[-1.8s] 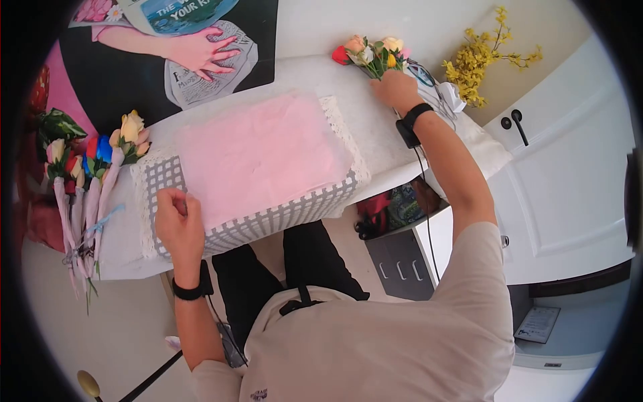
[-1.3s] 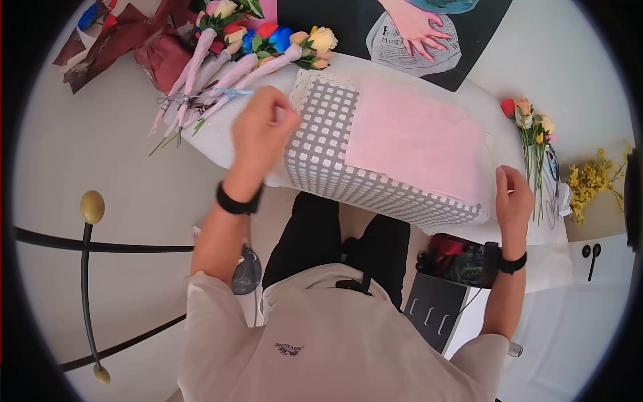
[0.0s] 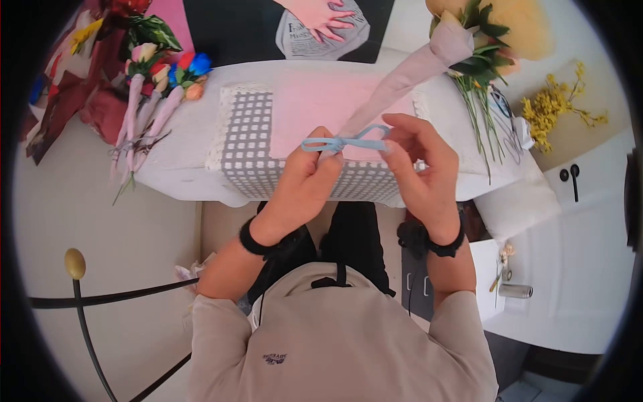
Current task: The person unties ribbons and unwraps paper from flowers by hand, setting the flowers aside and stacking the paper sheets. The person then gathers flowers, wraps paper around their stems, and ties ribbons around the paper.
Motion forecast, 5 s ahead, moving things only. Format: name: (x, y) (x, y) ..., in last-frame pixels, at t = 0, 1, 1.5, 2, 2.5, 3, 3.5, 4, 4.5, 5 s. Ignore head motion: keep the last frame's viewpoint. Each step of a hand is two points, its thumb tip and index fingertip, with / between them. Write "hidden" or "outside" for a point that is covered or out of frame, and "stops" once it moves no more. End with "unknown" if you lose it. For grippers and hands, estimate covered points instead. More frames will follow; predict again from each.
flower bunch with cream and pink roses: (486, 32) (451, 21) (435, 21) (420, 21) (427, 25) (433, 29) (428, 27) (422, 24) (443, 37) (352, 15)
pale pink wrapping paper sheet: (397, 86) (384, 92) (343, 86) (367, 87) (332, 78) (377, 86) (340, 84) (367, 84) (386, 100) (316, 85)
light blue ribbon: (340, 144) (342, 152) (336, 143) (345, 148) (325, 139) (339, 153) (326, 138) (335, 152) (340, 152) (481, 136)
left hand: (341, 157)/(339, 165) (337, 163)/(341, 173) (328, 155)/(330, 168) (337, 168)/(343, 171) (325, 160)/(321, 172) (341, 172)/(341, 186) (323, 164)/(335, 159) (331, 169)/(338, 173) (337, 174)/(342, 181) (311, 152)/(322, 154)
right hand: (383, 145)/(391, 122) (445, 115)/(438, 115) (377, 156)/(383, 146) (347, 163)/(351, 154) (388, 149)/(395, 147) (344, 172)/(347, 159) (428, 141)/(431, 140) (360, 164)/(366, 150) (370, 162)/(375, 158) (520, 126)/(520, 131)

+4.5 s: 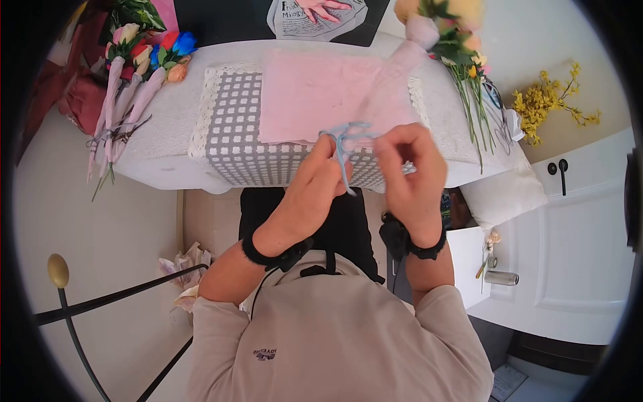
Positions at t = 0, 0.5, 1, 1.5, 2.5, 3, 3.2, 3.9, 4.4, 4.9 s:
flower bunch with cream and pink roses: (448, 25) outside (409, 6) (441, 31) (449, 51) (431, 29) (423, 35) (375, 15) (303, 2) (305, 8)
pale pink wrapping paper sheet: (386, 84) (324, 65) (352, 76) (378, 91) (388, 126) (374, 107) (368, 110) (353, 113) (352, 117) (355, 125)
light blue ribbon: (345, 137) (480, 126) (546, 108) (506, 135) (504, 125) stops
left hand: (336, 161)/(341, 168) (308, 136)/(320, 139) (334, 149)/(333, 159) (349, 142)/(351, 157) (347, 174)/(333, 160) (348, 164)/(357, 163) (334, 159)/(328, 155) (335, 165)/(340, 139) (317, 151)/(317, 146) (303, 151)/(307, 137)
right hand: (372, 149)/(378, 145) (522, 121)/(521, 125) (563, 98)/(563, 98) (515, 149)/(513, 150) (369, 128)/(354, 124) (366, 148)/(356, 146) (366, 144)/(365, 152) (370, 151)/(365, 151) (381, 156)/(378, 150) (401, 161)/(396, 146)

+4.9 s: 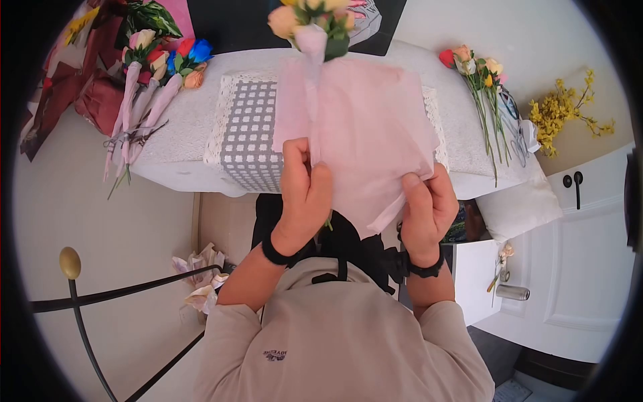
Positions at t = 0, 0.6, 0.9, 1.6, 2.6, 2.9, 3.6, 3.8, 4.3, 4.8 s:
flower bunch with cream and pink roses: (314, 20) (263, 42) (241, 46) (207, 78) (198, 75) (322, 25) (345, 99) stops
pale pink wrapping paper sheet: (366, 139) (368, 135) (362, 131) (357, 115) (354, 93) (355, 106) (358, 118) (362, 118) (354, 116) (354, 116)
left hand: (315, 162)/(319, 149) (306, 149)/(302, 144) (292, 136)/(286, 117) (270, 130)/(275, 121) (243, 109)/(242, 118) (296, 102)/(299, 108) (299, 134)/(294, 138) stops
right hand: (410, 177)/(405, 161) (432, 181)/(425, 172) (437, 190)/(430, 174) (437, 146)/(429, 151) (415, 97)/(415, 101) (407, 101)/(407, 102) (408, 114)/(412, 101) (420, 120)/(416, 109) (379, 151)/(377, 138) (404, 137)/(412, 123)

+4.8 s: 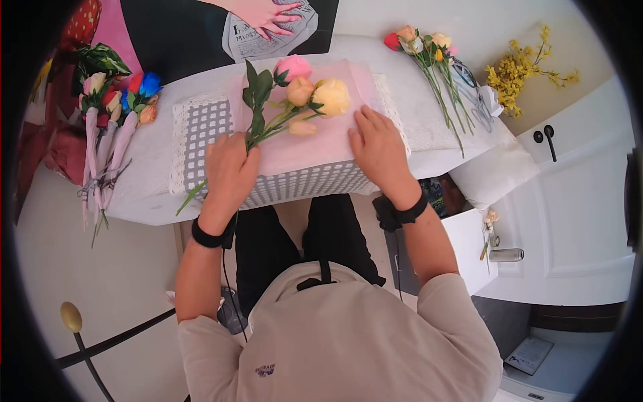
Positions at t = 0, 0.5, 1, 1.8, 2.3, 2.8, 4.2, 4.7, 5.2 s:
flower bunch with cream and pink roses: (291, 100) (285, 99) (259, 99) (252, 92) (267, 95) (237, 49) (413, 23) (388, 37) (361, 45)
left hand: (253, 149)/(248, 152) (251, 148)/(248, 149) (247, 153)/(243, 151) (249, 154)/(246, 148) (247, 153)/(242, 157) (213, 148)/(222, 151) (300, 149)/(298, 142) (199, 187)/(196, 184) (110, 177)/(102, 179)
right hand: (356, 129)/(362, 114) (334, 101)/(327, 93) (332, 86)/(323, 73) (257, 117)/(252, 103) (330, 130)/(328, 111) (336, 123)/(337, 97) (419, 75)/(425, 80) (403, 84)/(413, 86) (407, 120)/(405, 121)

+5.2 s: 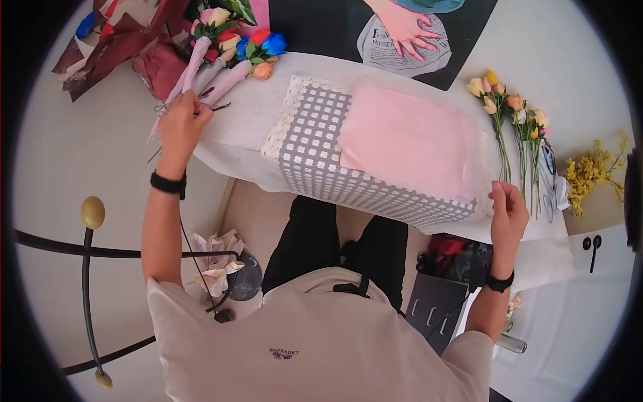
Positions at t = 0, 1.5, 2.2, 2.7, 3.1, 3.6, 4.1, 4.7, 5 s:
pink paper-wrapped bouquet: (198, 54) (367, 37) (467, 111) (421, 70) (490, 98) (503, 114) (519, 155) (521, 159) (518, 127)
gray ribbon: (162, 110) (314, 104) (401, 165) (394, 149) (421, 178) (420, 186) (426, 185) (419, 195) (422, 195)
left hand: (203, 109)/(194, 107) (316, 116)/(300, 107) (389, 171)/(382, 171) (384, 148)/(387, 176) (406, 184)/(401, 199) (403, 197)/(407, 191) (412, 188)/(410, 180) (409, 201)/(405, 207) (407, 190)/(409, 210)
right hand: (497, 186)/(494, 186) (437, 205)/(443, 187) (500, 204)/(491, 201) (468, 244)/(460, 249) (441, 207)/(449, 197) (423, 195)/(429, 186) (427, 195)/(428, 191) (476, 236)/(488, 204) (436, 216)/(451, 198)

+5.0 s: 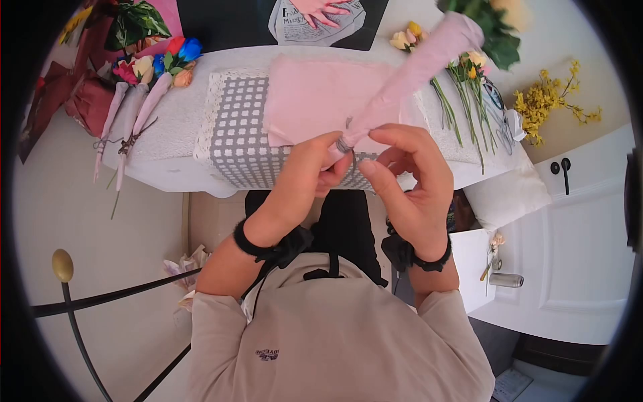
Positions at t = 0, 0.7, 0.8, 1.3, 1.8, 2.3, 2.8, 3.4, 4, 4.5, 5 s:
pink paper-wrapped bouquet: (435, 52) (426, 59) (441, 77) (408, 44) (423, 63) (418, 64) (399, 49) (400, 47) (423, 58) (434, 78) (387, 43)
left hand: (332, 147)/(340, 167) (326, 145)/(324, 153) (330, 153)/(326, 157) (326, 141)/(335, 161) (330, 145)/(339, 151) (330, 141)/(333, 151) (323, 135)/(333, 156) (315, 138)/(332, 160) (324, 145)/(333, 161) (329, 159)/(329, 164) (319, 141)/(322, 167)
right hand: (368, 164)/(378, 140) (351, 167)/(355, 160) (364, 166)/(361, 159) (363, 160)/(364, 149) (348, 158)/(352, 147) (356, 153)/(366, 147) (358, 164)/(367, 154) (375, 144)/(382, 144) (353, 164)/(362, 151) (349, 167)/(357, 162) (366, 166)/(377, 167)

